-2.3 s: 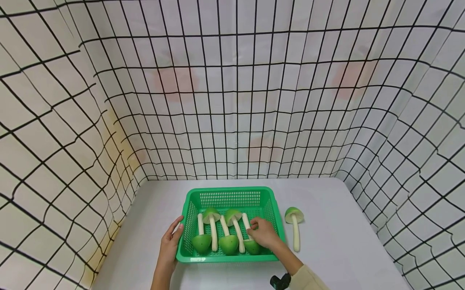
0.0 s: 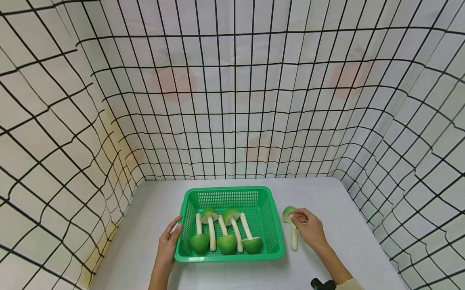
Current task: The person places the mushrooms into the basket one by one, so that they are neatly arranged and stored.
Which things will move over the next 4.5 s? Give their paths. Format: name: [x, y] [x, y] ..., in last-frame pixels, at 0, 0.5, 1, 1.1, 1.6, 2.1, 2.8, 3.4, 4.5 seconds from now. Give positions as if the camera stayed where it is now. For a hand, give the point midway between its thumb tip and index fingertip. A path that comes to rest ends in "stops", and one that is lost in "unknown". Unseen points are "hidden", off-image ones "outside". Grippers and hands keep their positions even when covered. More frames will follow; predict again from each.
green-capped toy mushroom with white stem: [292, 223] [292, 223] [292, 223] [292, 223] [292, 223] [295, 218] [287, 206] [274, 203] [256, 208]
right hand: [295, 213] [304, 220] [303, 227] [300, 229] [295, 232] [297, 226] [289, 214] [276, 211] [259, 214]

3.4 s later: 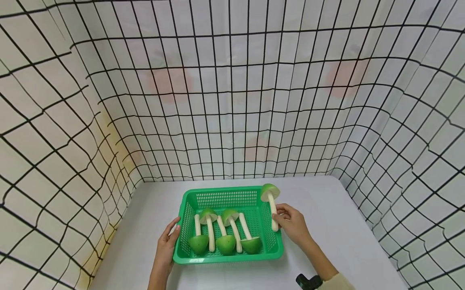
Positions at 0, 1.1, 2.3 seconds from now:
green-capped toy mushroom with white stem: [272, 202] [254, 208] [252, 219]
right hand: [275, 211] [258, 214] [255, 220]

